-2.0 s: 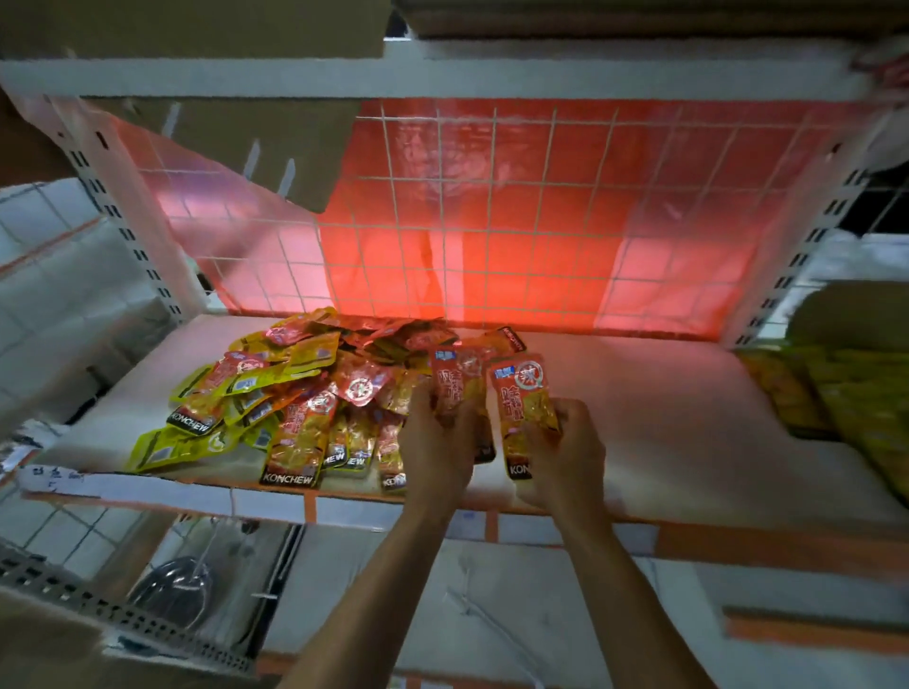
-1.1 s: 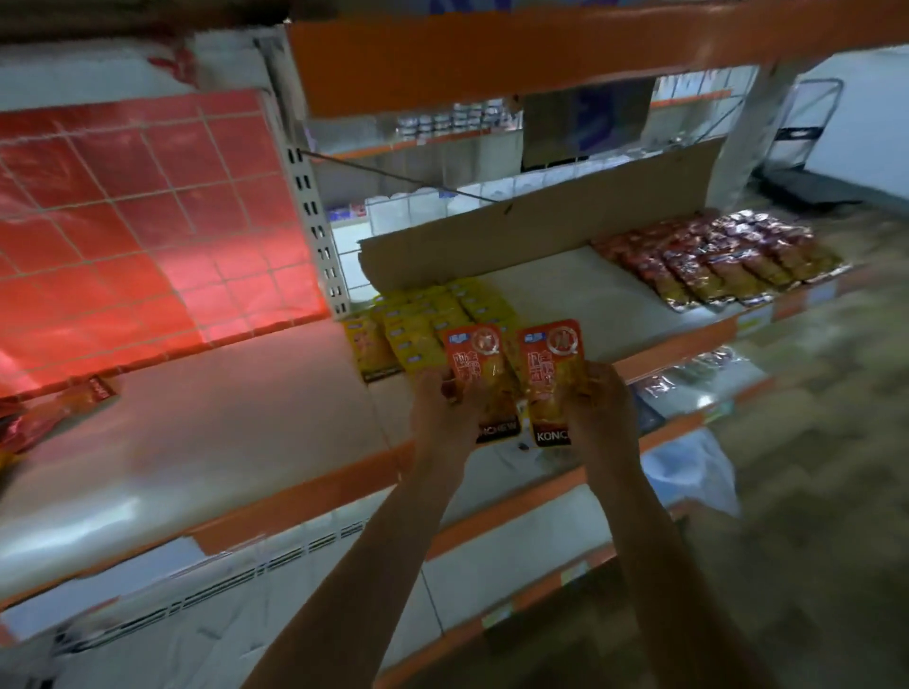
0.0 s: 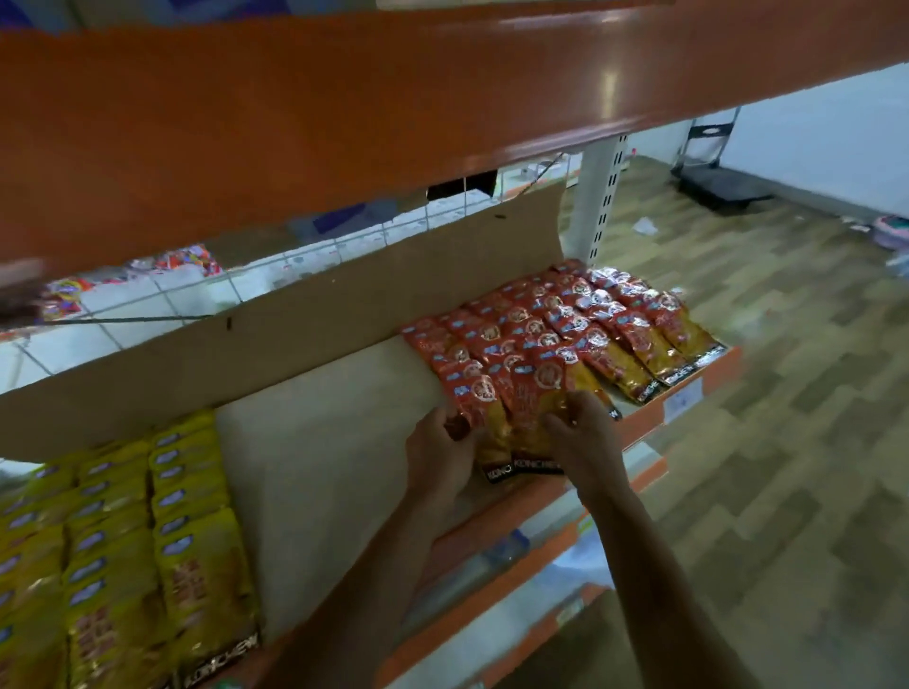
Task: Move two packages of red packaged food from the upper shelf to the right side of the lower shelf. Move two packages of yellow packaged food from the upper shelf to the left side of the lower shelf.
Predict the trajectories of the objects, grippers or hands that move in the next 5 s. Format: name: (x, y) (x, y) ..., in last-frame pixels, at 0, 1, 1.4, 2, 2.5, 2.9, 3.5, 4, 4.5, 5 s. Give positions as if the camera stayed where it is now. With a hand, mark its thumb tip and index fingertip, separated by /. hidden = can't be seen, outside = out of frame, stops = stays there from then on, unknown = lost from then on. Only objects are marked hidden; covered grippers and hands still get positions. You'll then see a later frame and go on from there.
red snack packet: (483, 422) (493, 423) (494, 424) (495, 416) (500, 414) (498, 415) (495, 416) hidden hidden hidden
red snack packet: (538, 415) (516, 421) (517, 419) (601, 376) (608, 375) (606, 370) (612, 372) hidden hidden hidden
left hand: (487, 423)/(467, 417) (467, 406)/(457, 408) (462, 407)/(454, 409) (471, 399)/(456, 385) (482, 398)/(469, 383) (485, 400)/(471, 382) (436, 427)/(427, 413) outside outside outside
right hand: (545, 415)/(545, 402) (515, 416)/(518, 398) (522, 413)/(517, 402) (619, 367)/(608, 359) (625, 367)/(618, 351) (618, 369)/(612, 352) (518, 402)/(513, 374) outside/(39, 686) outside outside

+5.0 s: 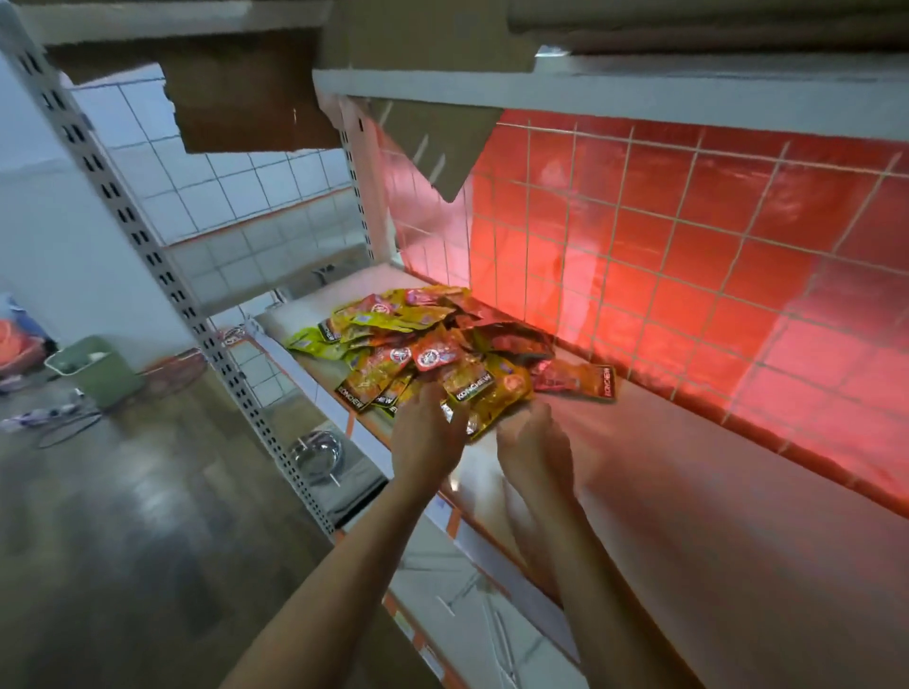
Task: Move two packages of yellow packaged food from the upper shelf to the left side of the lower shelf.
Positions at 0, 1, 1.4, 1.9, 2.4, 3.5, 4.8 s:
red snack packet: hidden (504, 409) (599, 478) (902, 650) outside outside hidden
yellow snack packet: hidden (563, 423) (679, 516) outside outside outside outside
left hand: (463, 401)/(441, 392) (504, 421)/(487, 395) (583, 510)/(589, 468) (871, 638)/(879, 624) outside outside unknown
right hand: (506, 421)/(531, 407) (540, 433)/(564, 423) (691, 525)/(704, 512) outside outside outside unknown

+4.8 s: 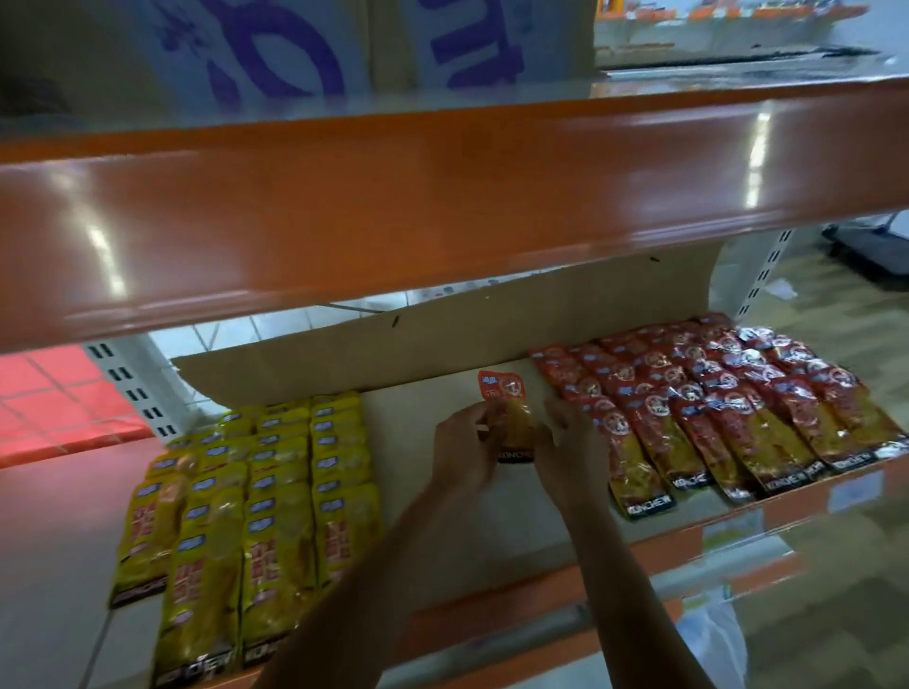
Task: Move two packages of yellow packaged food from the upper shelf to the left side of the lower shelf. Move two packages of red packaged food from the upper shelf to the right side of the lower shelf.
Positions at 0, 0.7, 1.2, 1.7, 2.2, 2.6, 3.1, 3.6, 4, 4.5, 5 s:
red snack packet: (508, 415) (520, 385) stops
red snack packet: outside outside outside outside outside outside outside outside (26, 535) (112, 497) (277, 466)
red snack packet: hidden hidden hidden hidden hidden hidden hidden outside outside (6, 530) (44, 485)
left hand: (503, 424)/(503, 400) (529, 399)/(517, 383) (459, 407)/(448, 373) (190, 470)/(170, 433) outside outside outside outside outside (12, 594)/(55, 512) (238, 487)/(264, 469)
right hand: (540, 424)/(547, 400) (566, 395)/(558, 379) (478, 413)/(477, 385) (212, 481)/(214, 447) outside outside outside outside outside/(12, 497) (30, 525)/(79, 471) (250, 475)/(258, 434)

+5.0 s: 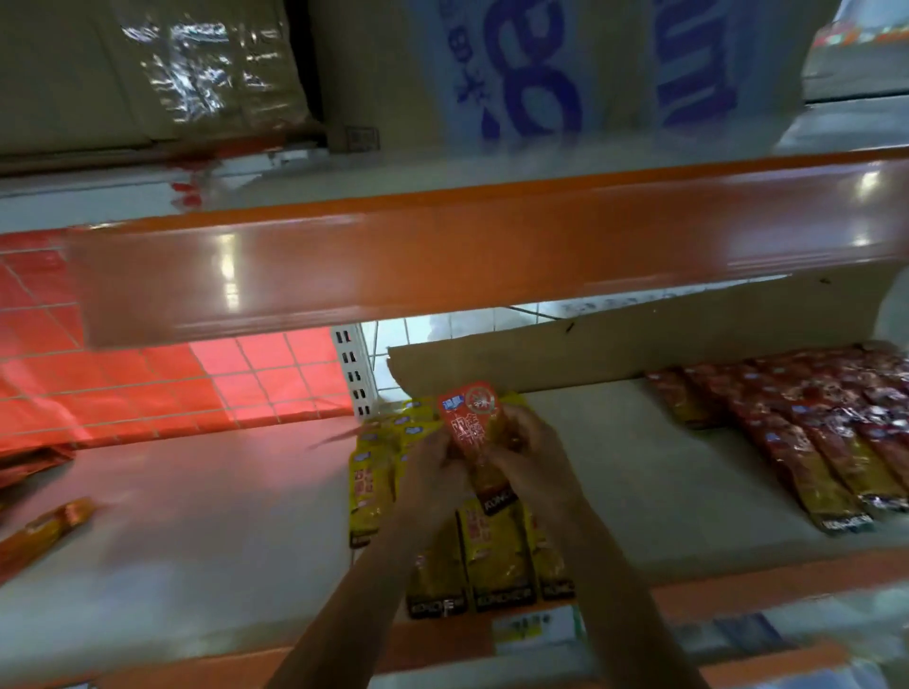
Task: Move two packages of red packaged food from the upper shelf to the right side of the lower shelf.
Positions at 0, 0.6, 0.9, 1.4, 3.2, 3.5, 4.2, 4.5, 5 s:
red snack packet: (480, 445) (475, 462) (448, 459) (430, 460) hidden (719, 403) (701, 424) stops
red snack packet: (341, 433) (314, 460) (314, 452) (319, 438) (702, 406) (700, 387) (690, 393) stops
left hand: (469, 455)/(487, 443) (387, 456)/(381, 422) (353, 451)/(327, 423) (324, 440)/(309, 436) (701, 397)/(677, 379) (743, 399)/(693, 366) (725, 413)/(673, 390) (727, 417)/(685, 394) (669, 414)/(652, 391)
right hand: (477, 447)/(480, 413) (479, 460)/(483, 424) (443, 455)/(452, 423) (425, 456)/(435, 424) unknown

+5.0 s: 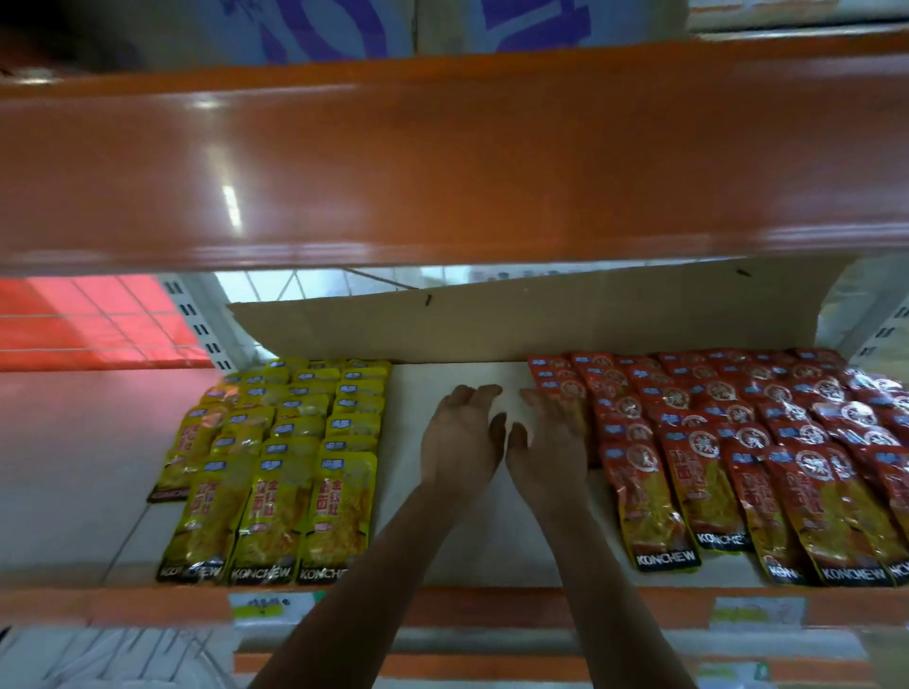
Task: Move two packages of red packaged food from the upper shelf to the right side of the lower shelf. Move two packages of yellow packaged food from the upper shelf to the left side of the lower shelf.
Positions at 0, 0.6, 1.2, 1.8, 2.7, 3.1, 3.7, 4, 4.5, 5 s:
red snack packet: outside outside outside outside outside outside (198, 568) (412, 592) (575, 551) (648, 472)
red snack packet: hidden outside outside outside outside outside (121, 529) (321, 545) (491, 512) (560, 456)
left hand: (500, 408)/(496, 380) (55, 515)/(44, 470) outside outside outside outside (155, 534)/(140, 559) (345, 524)/(364, 541) (496, 489)/(498, 484) (560, 443)/(544, 428)
right hand: (518, 423)/(527, 388) (77, 527)/(96, 478) outside outside outside outside (213, 582)/(183, 632) (416, 601)/(408, 622) (572, 561)/(563, 578) (648, 480)/(643, 490)

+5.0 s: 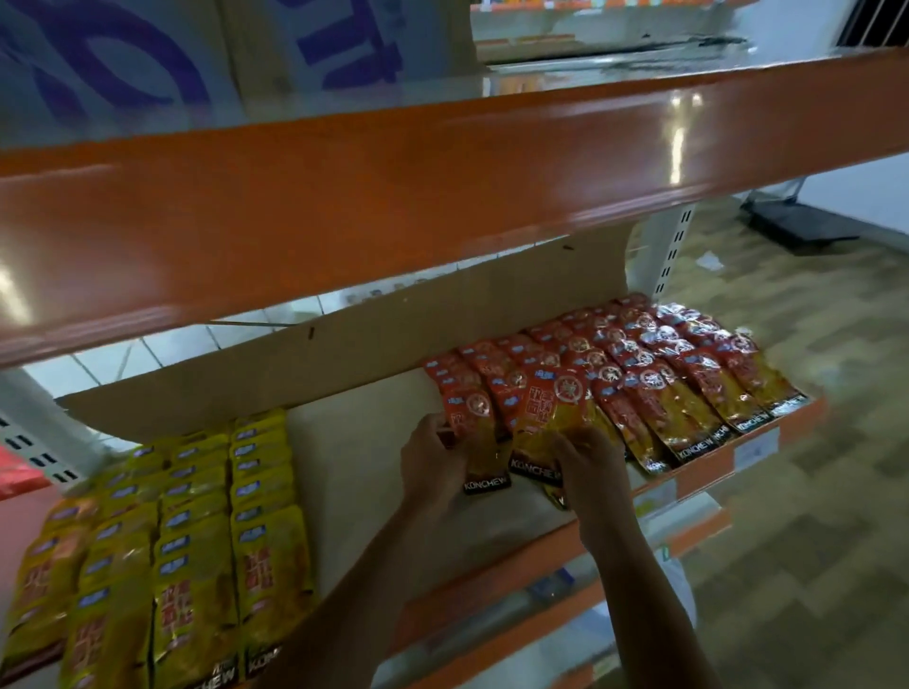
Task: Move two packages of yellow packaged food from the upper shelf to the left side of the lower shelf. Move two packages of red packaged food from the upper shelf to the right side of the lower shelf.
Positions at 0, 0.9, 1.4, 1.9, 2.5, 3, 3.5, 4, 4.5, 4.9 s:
red snack packet: (550, 425) (522, 402) (497, 426) (502, 439) (493, 448) hidden hidden hidden hidden hidden
red snack packet: (477, 439) (482, 409) hidden hidden hidden hidden hidden hidden hidden hidden
left hand: (474, 428)/(457, 419) (481, 396)/(454, 393) (481, 430)/(455, 406) (490, 441)/(467, 423) (359, 499)/(341, 470) outside outside outside outside outside
right hand: (551, 432)/(550, 442) (528, 403)/(530, 422) (522, 404)/(512, 400) (520, 408)/(509, 401) (378, 466)/(364, 461) outside outside outside outside outside

